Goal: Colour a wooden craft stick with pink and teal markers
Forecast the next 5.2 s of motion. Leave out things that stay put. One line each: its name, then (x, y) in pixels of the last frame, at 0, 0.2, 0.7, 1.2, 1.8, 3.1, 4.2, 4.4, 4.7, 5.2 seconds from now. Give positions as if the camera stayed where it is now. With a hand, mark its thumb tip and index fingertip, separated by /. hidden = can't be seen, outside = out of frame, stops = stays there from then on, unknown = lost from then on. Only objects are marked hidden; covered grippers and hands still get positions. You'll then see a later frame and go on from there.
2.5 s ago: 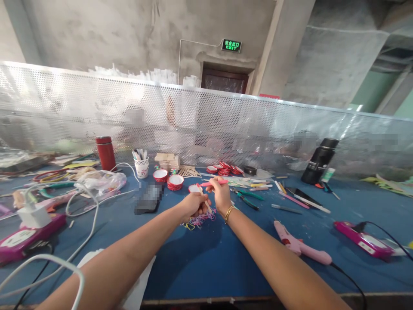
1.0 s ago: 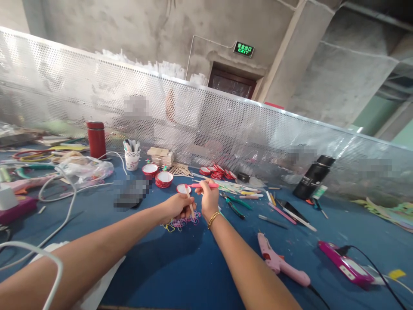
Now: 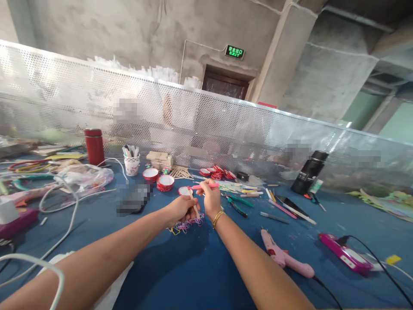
wooden craft stick: (193, 202) (193, 201) (194, 203) (200, 209) (207, 234) (206, 235) (207, 234) (204, 215) (191, 188) (187, 184)
pink marker: (205, 187) (206, 185) (205, 187) (211, 184) (217, 172) (229, 212) hidden hidden (213, 211) (213, 211)
teal marker: hidden hidden hidden hidden (219, 209) (219, 209) (219, 209) (220, 204) (209, 206) (205, 213)
left hand: (202, 197)/(199, 209) (202, 197)/(198, 209) (202, 197)/(199, 209) (209, 206)/(206, 219) (218, 237)/(212, 253) (219, 239)/(209, 254) (217, 237)/(210, 253) (214, 214)/(208, 226) (204, 193)/(202, 195) (202, 187)/(196, 192)
right hand: (203, 181)/(202, 187) (204, 181)/(203, 186) (202, 181)/(202, 187) (211, 179)/(210, 184) (216, 173)/(217, 171) (232, 214)/(232, 215) (230, 213)/(230, 214) (231, 211)/(232, 213) (222, 214)/(223, 217) (217, 224)/(220, 223)

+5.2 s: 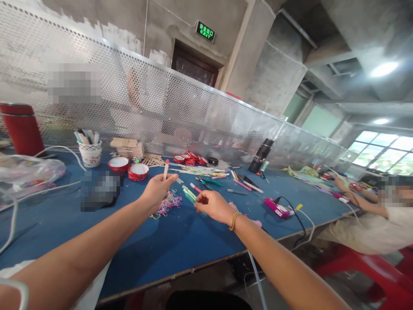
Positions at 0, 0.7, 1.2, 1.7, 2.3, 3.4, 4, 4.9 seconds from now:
wooden craft stick: (165, 173) (172, 179) (169, 175) (168, 176) (160, 180) (168, 185) (169, 185) (169, 193)
teal marker: (190, 194) (195, 185) (196, 185) (194, 163) (166, 161) (176, 172) (179, 172) (171, 170)
left hand: (180, 175)/(174, 180) (188, 183)/(182, 186) (171, 176)/(173, 179) (174, 178)/(172, 182) (162, 174)/(162, 178) (175, 181)/(172, 186) (174, 181)/(174, 187) (170, 186)/(173, 193)
right hand: (195, 206)/(197, 205) (183, 190)/(187, 195) (196, 189)/(199, 192) (194, 167)/(192, 170) (176, 161)/(176, 158) (173, 172)/(173, 170) (176, 171)/(177, 169) (179, 168)/(179, 167)

